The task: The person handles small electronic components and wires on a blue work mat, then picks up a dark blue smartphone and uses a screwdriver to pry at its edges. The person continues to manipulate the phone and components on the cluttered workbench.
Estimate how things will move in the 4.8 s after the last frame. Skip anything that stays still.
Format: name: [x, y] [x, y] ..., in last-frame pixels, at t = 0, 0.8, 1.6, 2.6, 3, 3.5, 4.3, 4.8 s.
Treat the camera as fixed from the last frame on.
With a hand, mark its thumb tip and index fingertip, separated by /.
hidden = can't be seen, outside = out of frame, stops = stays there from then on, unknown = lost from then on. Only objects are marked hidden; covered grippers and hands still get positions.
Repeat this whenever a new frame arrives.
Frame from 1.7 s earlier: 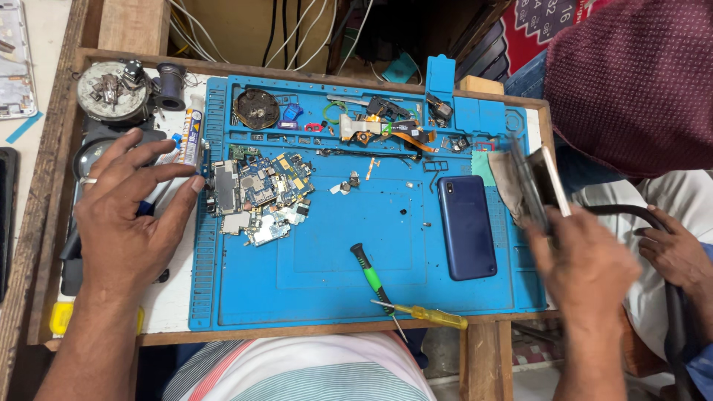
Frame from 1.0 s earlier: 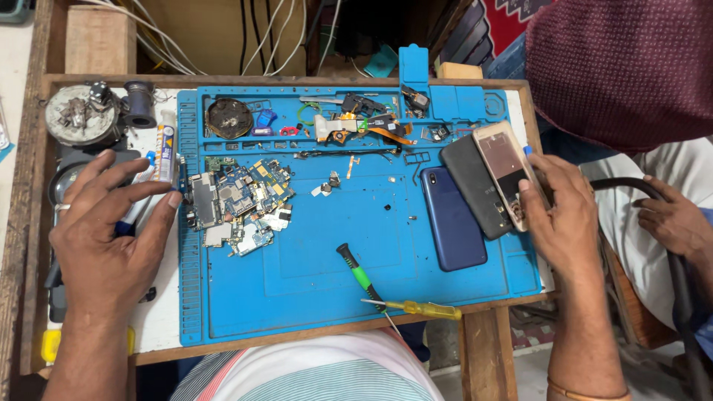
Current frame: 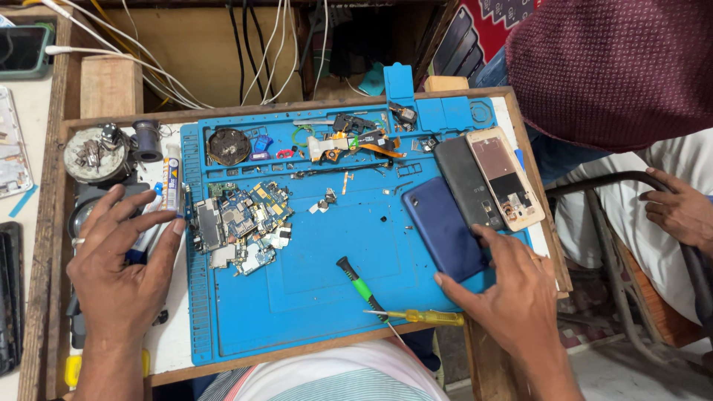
dark blue smartphone: [444, 231] [358, 310] [209, 247] [177, 229] [200, 232] [205, 232] [299, 224] [310, 205]
left hand: [178, 225]/[167, 217] [262, 305]/[248, 248] [170, 300]/[253, 221] [90, 282]/[194, 197] [113, 270]/[211, 201] [122, 278]/[224, 203] [284, 231]/[278, 206] [263, 227]/[284, 199]
right hand: [440, 280]/[479, 230] [424, 350]/[412, 321] [422, 248]/[421, 228] [384, 229]/[388, 219] [375, 226]/[378, 201] [345, 220]/[351, 201] [338, 283]/[324, 238] [355, 261]/[338, 221]

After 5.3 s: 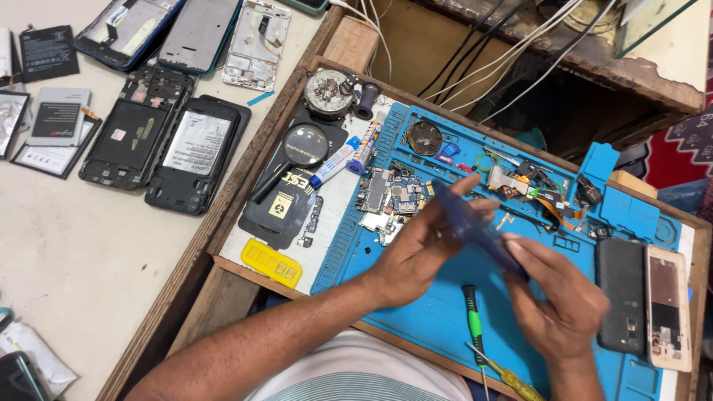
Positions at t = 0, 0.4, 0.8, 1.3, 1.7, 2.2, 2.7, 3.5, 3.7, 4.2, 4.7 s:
dark blue smartphone: [479, 231] [492, 251] [493, 269] [506, 282] [467, 236] [450, 226] [456, 226] [466, 232] [464, 232] [432, 201] [455, 218]
left hand: [465, 233]/[475, 183] [448, 215]/[501, 223] [436, 198]/[510, 256] [475, 244]/[519, 274] [476, 264]/[480, 197] [483, 256]/[451, 190] [484, 256]/[451, 190] [491, 258]/[468, 200] [492, 251]/[466, 193] [462, 232]/[434, 185] [485, 249]/[461, 197]
right hand: [511, 272]/[519, 247] [548, 268]/[550, 259] [539, 270]/[558, 274] [554, 264]/[578, 268] [498, 294]/[508, 277] [476, 299]/[486, 265] [474, 300]/[478, 257] [481, 295]/[480, 266] [483, 313]/[485, 266] outside outside

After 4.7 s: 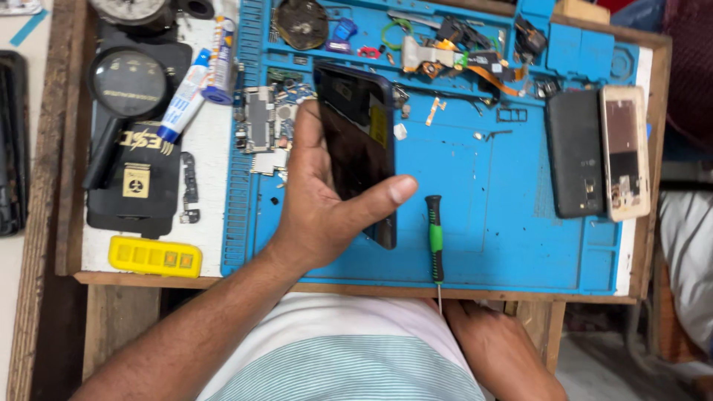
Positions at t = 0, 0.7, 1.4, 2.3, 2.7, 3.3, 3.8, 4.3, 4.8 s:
dark blue smartphone: [359, 150] [375, 169] [369, 185] [406, 188] [407, 181] [409, 177] [419, 161] [419, 161] [432, 168]
green and black screwdriver: [436, 242] [436, 242] [482, 284] [500, 222] stops
yellow screwdriver: hidden [541, 237] [514, 246] stops
left hand: [405, 187]/[362, 115] [415, 204]/[381, 120] [407, 211]/[384, 129] [427, 228]/[397, 146] [434, 224]/[394, 149] [436, 223]/[391, 149] [437, 241]/[394, 159] [436, 187]/[404, 128] [446, 241]/[410, 149]
right hand: [468, 343]/[459, 310] [556, 277]/[567, 245] [481, 292]/[488, 271] [416, 263]/[425, 218] [417, 260]/[427, 212] [419, 256]/[433, 210] [424, 230]/[439, 185] [378, 212]/[403, 168] [411, 249]/[441, 203]

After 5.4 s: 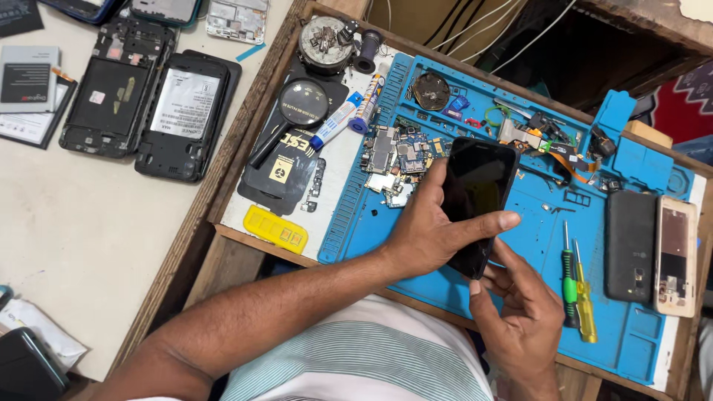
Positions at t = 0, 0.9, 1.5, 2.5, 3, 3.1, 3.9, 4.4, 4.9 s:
dark blue smartphone: [478, 206] [494, 214] [490, 213] [483, 215] [512, 243] [516, 249] [513, 268] [508, 271] [498, 237]
left hand: [508, 222]/[488, 167] [520, 245]/[493, 186] [521, 240]/[501, 184] [512, 214]/[495, 181] [534, 294]/[530, 202] [532, 303]/[534, 202] [515, 317]/[545, 228] [509, 307]/[511, 246] [526, 276]/[511, 214]
right hand: [476, 286]/[500, 240] [480, 294]/[503, 251] [472, 290]/[506, 244] [496, 271]/[503, 254] [564, 280]/[569, 252] [570, 286]/[579, 256] [559, 306]/[564, 287] [551, 304]/[569, 284] [540, 267]/[538, 254]

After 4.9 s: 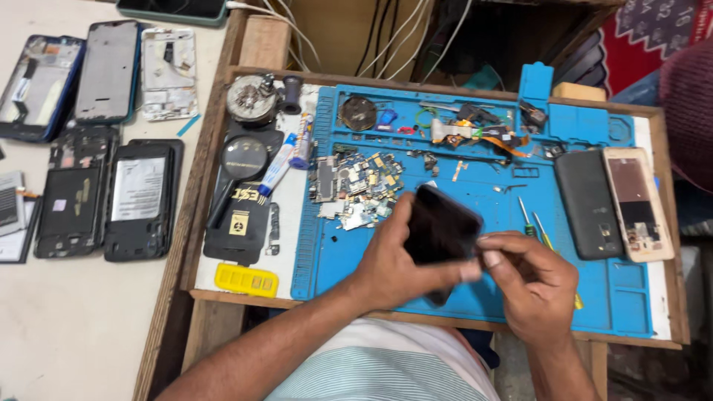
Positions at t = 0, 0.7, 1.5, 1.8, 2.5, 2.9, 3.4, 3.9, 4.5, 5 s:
dark blue smartphone: [441, 239] [445, 203] [483, 251] [479, 264] [449, 240] [450, 246] [451, 259] [456, 269] [465, 298] [460, 245]
left hand: [464, 270]/[442, 216] [418, 195]/[420, 173] [468, 289]/[440, 192] [462, 280]/[453, 205] [467, 279]/[442, 204] [451, 271]/[436, 211] [439, 264]/[439, 221] [430, 271]/[452, 233] [444, 281]/[467, 256] [453, 272]/[388, 161]
right hand: [492, 257]/[487, 245] [509, 237]/[493, 212] [573, 246]/[541, 229] [560, 261]/[532, 230] [490, 274]/[496, 240] [489, 285]/[503, 248] [501, 283]/[495, 256] [491, 302]/[490, 255] [501, 286]/[485, 268] [495, 294]/[523, 275]

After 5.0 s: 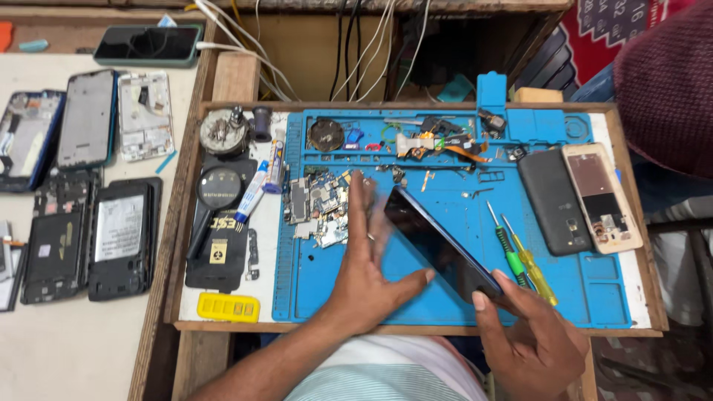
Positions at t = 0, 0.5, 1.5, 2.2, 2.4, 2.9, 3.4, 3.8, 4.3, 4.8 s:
dark blue smartphone: [442, 247] [418, 245] [413, 257] [417, 264] [417, 264] [413, 263] [420, 267] [411, 265] [404, 258] [410, 261]
left hand: [434, 276]/[357, 173] [437, 258]/[394, 184] [441, 259]/[408, 199] [448, 272]/[418, 209] [447, 272]/[418, 205] [443, 269]/[412, 206] [449, 275]/[421, 212] [438, 261]/[407, 200] [431, 252]/[396, 194] [442, 262]/[409, 199]
right hand: [481, 293]/[506, 271] [461, 307]/[459, 283] [450, 316]/[443, 278] [435, 324]/[438, 286] [441, 325]/[437, 281] [446, 329]/[430, 281] [437, 337]/[437, 285] [439, 315]/[430, 282] [445, 324]/[435, 288] [448, 315]/[437, 284]

